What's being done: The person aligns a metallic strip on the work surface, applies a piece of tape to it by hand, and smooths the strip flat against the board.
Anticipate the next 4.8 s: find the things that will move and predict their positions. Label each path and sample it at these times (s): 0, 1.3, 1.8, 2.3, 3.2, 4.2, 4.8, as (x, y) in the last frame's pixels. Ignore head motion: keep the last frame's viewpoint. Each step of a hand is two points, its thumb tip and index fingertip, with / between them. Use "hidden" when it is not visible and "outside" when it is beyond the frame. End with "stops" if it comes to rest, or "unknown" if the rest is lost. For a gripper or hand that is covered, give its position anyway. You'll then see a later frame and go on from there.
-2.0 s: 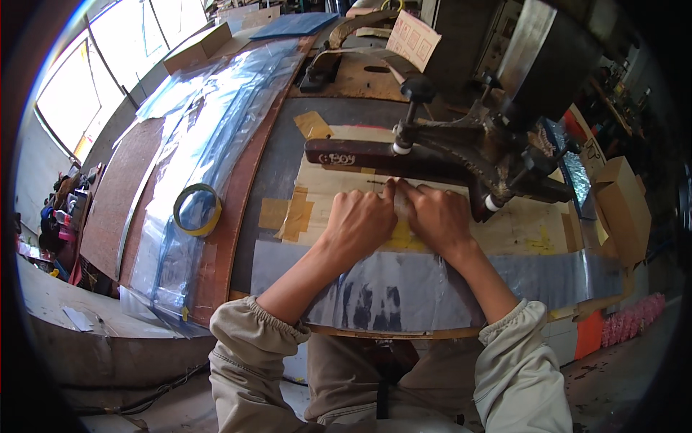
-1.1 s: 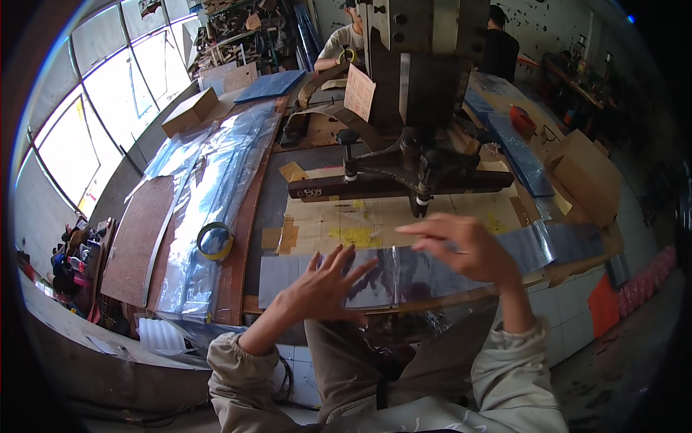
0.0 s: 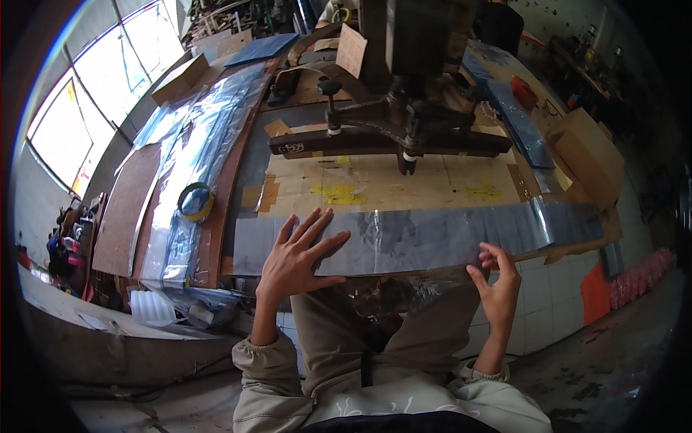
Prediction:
long silver-grey metallic strip: (422, 239) (424, 242) (412, 246) (407, 238) (404, 244) stops
clear plastic film piece: (422, 284) (416, 269) (412, 254) (409, 250) hidden hidden hidden
left hand: (341, 282)/(345, 234) (406, 293)/(404, 256) (394, 245)/(392, 223) (395, 248)/(394, 218) (385, 233)/(385, 214) (387, 230)/(385, 213) (385, 225)/(383, 207)
right hand: (469, 269)/(482, 247) (441, 239)/(440, 215) (416, 204)/(419, 195) (412, 205)/(419, 194) (411, 208)/(424, 193) (424, 212)/(426, 193) (419, 198)/(415, 183)

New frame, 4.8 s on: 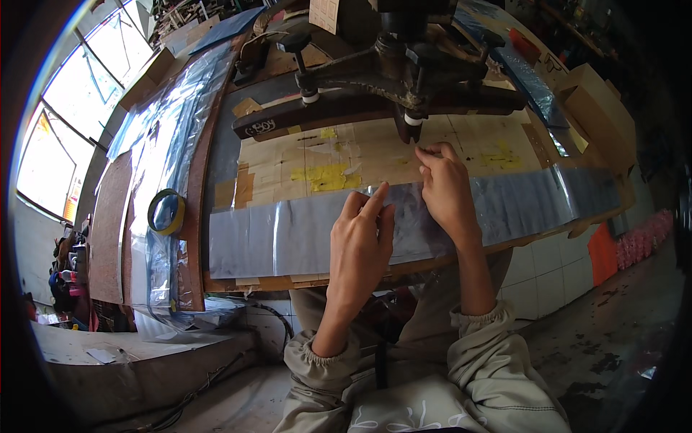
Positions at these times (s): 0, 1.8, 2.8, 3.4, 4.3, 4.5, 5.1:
left hand: (388, 207)/(383, 185) (388, 213)/(385, 188) (384, 214)/(383, 192) (378, 214)/(378, 190) (376, 217)/(378, 195) (377, 216)/(380, 193) (385, 220)/(386, 195)
right hand: (425, 167)/(418, 149) (427, 176)/(421, 153) (429, 171)/(422, 153) (425, 173)/(419, 154) (424, 173)/(422, 159) stops

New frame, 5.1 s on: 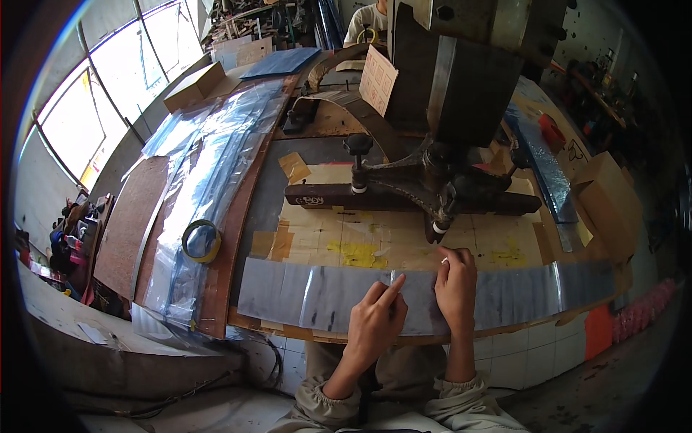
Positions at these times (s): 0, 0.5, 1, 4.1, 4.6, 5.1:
right hand: (442, 265)/(439, 249) (431, 294)/(440, 275) (437, 293)/(440, 278) (440, 293)/(441, 283) stops

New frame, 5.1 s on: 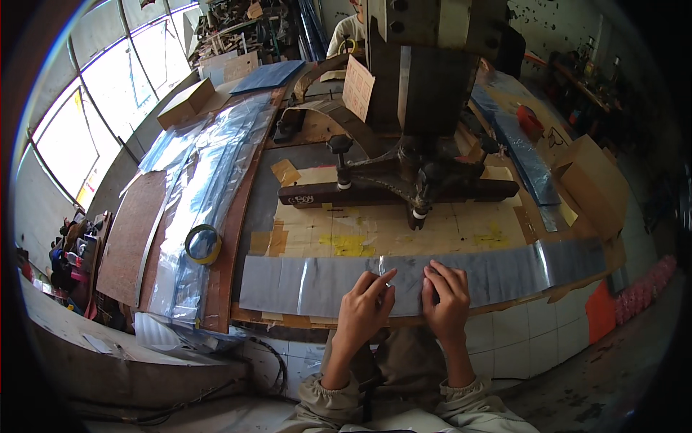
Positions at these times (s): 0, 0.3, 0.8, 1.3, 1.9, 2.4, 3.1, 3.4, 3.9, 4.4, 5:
right hand: (429, 280)/(429, 270) (430, 281)/(430, 271) (428, 279)/(429, 269) (427, 277)/(428, 268) (427, 278)/(428, 268) (428, 278)/(428, 269) (428, 278)/(429, 269) (428, 277)/(430, 265) (430, 272)/(433, 257) (434, 255)/(438, 242) (438, 236)/(430, 228)

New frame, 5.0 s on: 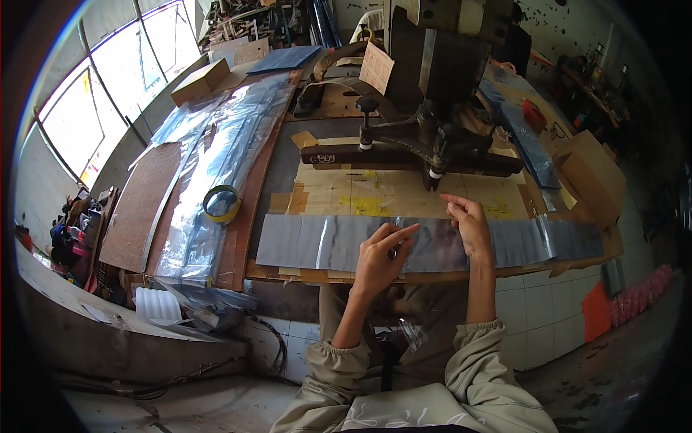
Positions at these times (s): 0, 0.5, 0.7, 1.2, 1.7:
long silver-grey metallic strip: (427, 245) (441, 246) stops
clear plastic film piece: (430, 265) (421, 284) (431, 286) (448, 272) (453, 266)
left hand: (409, 242)/(416, 225) (399, 232)/(384, 211) (407, 239)/(384, 211) (421, 241)/(398, 195) (423, 225)/(408, 171)
right hand: (447, 204)/(440, 197) (453, 274)/(444, 268) (471, 287)/(466, 269) (482, 240)/(482, 218) (490, 226)/(489, 199)

